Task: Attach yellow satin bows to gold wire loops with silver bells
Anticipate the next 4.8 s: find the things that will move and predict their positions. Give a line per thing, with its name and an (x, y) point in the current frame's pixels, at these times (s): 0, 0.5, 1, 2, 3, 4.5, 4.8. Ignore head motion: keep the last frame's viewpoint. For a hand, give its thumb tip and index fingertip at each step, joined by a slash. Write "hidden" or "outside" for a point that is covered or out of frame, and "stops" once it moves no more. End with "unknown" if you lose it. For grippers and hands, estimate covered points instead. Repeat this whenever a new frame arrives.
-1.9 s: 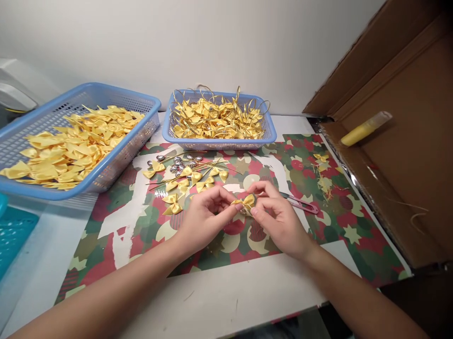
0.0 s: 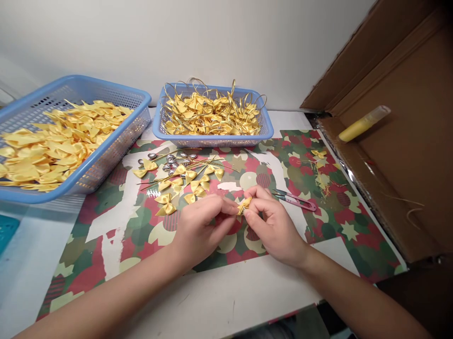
yellow satin bow: (243, 204) (242, 204) (244, 206) (237, 196) (235, 203) (235, 208) (237, 209)
left hand: (233, 212)/(236, 220) (231, 210)/(233, 217) (234, 215)/(237, 225) (225, 206)/(228, 211) (226, 207)/(227, 212) (231, 211)/(237, 217) (233, 215)/(238, 225)
right hand: (246, 210)/(260, 227) (245, 209)/(255, 228) (247, 211)/(252, 230) (250, 211)/(251, 232) (234, 216)/(228, 224) (240, 208)/(233, 217) (242, 210)/(236, 221)

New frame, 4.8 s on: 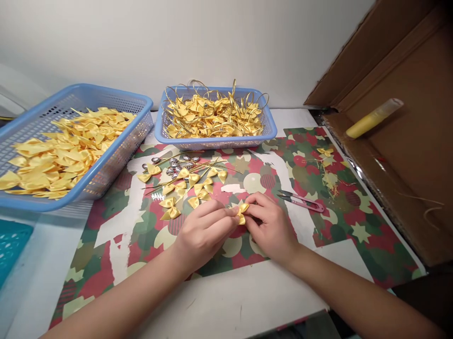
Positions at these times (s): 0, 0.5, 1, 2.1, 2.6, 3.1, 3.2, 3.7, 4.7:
left hand: (237, 219)/(243, 229) (236, 218)/(238, 229) (231, 214)/(232, 218) (239, 215)/(236, 218) (238, 213)/(243, 223) (241, 217)/(245, 222) (241, 218)/(244, 225) (238, 216)/(239, 225) (237, 210)/(235, 213)
right hand: (247, 213)/(241, 224) (244, 212)/(241, 224) (241, 214)/(237, 223) (244, 209)/(235, 211) (259, 196)/(256, 205) (246, 203)/(247, 205) (246, 203)/(248, 204) (244, 203)/(246, 204) (308, 165)/(311, 166)

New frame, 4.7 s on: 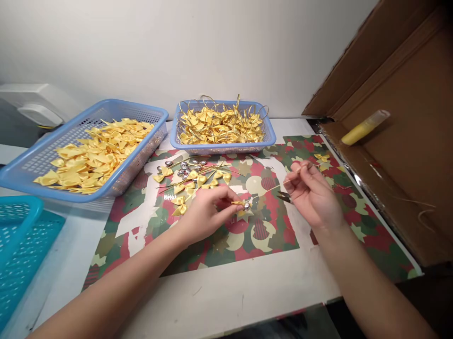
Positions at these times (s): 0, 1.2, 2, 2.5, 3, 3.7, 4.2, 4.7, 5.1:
yellow satin bow: (241, 206) (244, 205) (245, 237) (246, 255) (253, 254) (266, 271) (239, 284) stops
gold wire loop: hidden hidden hidden hidden hidden hidden (214, 157) (216, 179) (228, 195)
sewing needle with thread: (301, 168) (261, 197) (254, 162) (240, 164) hidden hidden hidden hidden hidden
left hand: (240, 206)/(238, 210) (245, 208)/(242, 203) (250, 246)/(248, 256) (242, 244)/(258, 235) (245, 234)/(243, 241) (257, 238)/(252, 237) (239, 230)/(242, 228) (204, 195)/(201, 176) (209, 199)/(215, 193)
right hand: (300, 167)/(304, 168) (267, 193)/(267, 197) (251, 166)/(255, 171) (233, 165)/(239, 168) (244, 160)/(244, 164) (238, 162)/(239, 163) (220, 157)/(218, 162) (236, 189)/(223, 187) (245, 191)/(238, 195)

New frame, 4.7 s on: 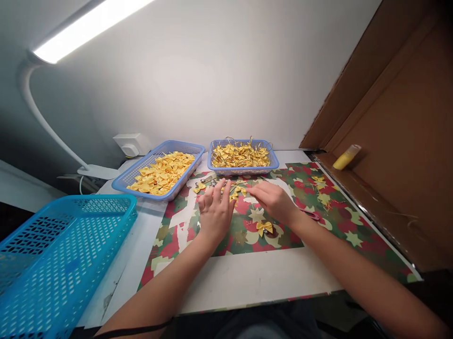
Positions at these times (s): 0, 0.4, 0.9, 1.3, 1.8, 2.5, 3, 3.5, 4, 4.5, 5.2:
gold wire loop: (241, 186) (247, 200) (237, 203) (240, 213) (242, 212) (248, 215) (246, 219) (248, 215) (248, 218) (248, 215) (257, 223)
left hand: (231, 198)/(231, 184) (235, 201)/(238, 199) (235, 202)/(239, 197) (243, 208)/(245, 204) (246, 211)/(246, 207) (251, 214)/(249, 211) (253, 216)/(251, 215) (246, 213)/(244, 212) (248, 215)/(246, 214) (248, 214)/(246, 214) (256, 222)/(256, 223)
right hand: (254, 193)/(245, 192) (259, 197)/(254, 201) (243, 207)/(248, 209) (246, 208)/(248, 210) (244, 212)/(247, 209) (251, 210)/(253, 210) (249, 210)/(251, 212) (252, 211)/(251, 215) (254, 213)/(254, 222) (254, 212)/(253, 219) (259, 217)/(263, 229)

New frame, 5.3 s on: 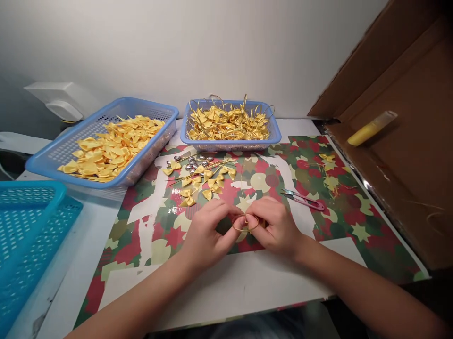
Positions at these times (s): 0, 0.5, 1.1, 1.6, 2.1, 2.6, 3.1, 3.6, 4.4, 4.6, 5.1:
yellow satin bow: (245, 236) (245, 236) (255, 218) (257, 220) (250, 209) (245, 208) (247, 206) (245, 207) (246, 208) (243, 208) (241, 214)
gold wire loop: (245, 223) (244, 233) (257, 217) (260, 226) (260, 217) (255, 223) (255, 221) (254, 220) (246, 222) (238, 218) (241, 217)
left hand: (243, 219)/(243, 222) (241, 222)/(247, 225) (248, 220)/(244, 216) (249, 221)/(246, 221) (244, 211)/(241, 212) (243, 212)/(244, 213) (244, 217)/(248, 217) (245, 216)/(245, 211) (247, 215)/(244, 215) (246, 215)/(237, 210) (247, 220)/(237, 218)
right hand: (249, 215)/(253, 231) (249, 222)/(249, 227) (263, 209)/(270, 223) (267, 219)/(277, 232) (259, 205)/(260, 220) (254, 210)/(250, 222) (254, 209)/(249, 223) (254, 209)/(250, 223) (252, 213)/(253, 223) (248, 221)/(251, 227) (250, 212)/(252, 225)

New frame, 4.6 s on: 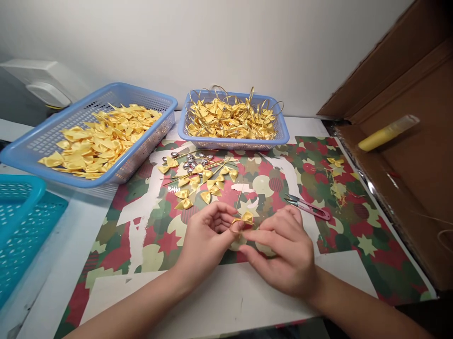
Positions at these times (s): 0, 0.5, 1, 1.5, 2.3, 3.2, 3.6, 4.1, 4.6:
yellow satin bow: (245, 218) (242, 224) (242, 220) (242, 226) (238, 211) (234, 209) (232, 217) (237, 219) (238, 229)
small silver bell: hidden hidden hidden hidden hidden (234, 217) (234, 222) (237, 228) (241, 234)
gold wire loop: (239, 227) (242, 225) (238, 225) (240, 232) (231, 215) (222, 212) (219, 219) (225, 222) (224, 227)
sewing needle with thread: hidden hidden hidden hidden (331, 227) (270, 223) (255, 221) (254, 218) (253, 214)
left hand: (247, 224)/(237, 216) (248, 229)/(237, 226) (247, 224)/(228, 219) (246, 228)/(233, 230) (232, 212)/(220, 219) (230, 208)/(210, 205) (233, 213)/(210, 207) (238, 214)/(214, 210) (243, 225)/(219, 211)
right hand: (250, 232)/(252, 239) (252, 220)/(253, 235) (251, 256)/(242, 260) (250, 222)/(247, 233) (319, 244)/(309, 262) (273, 250)/(271, 265) (259, 214)/(256, 226) (251, 217)/(248, 225) (256, 208)/(252, 216)

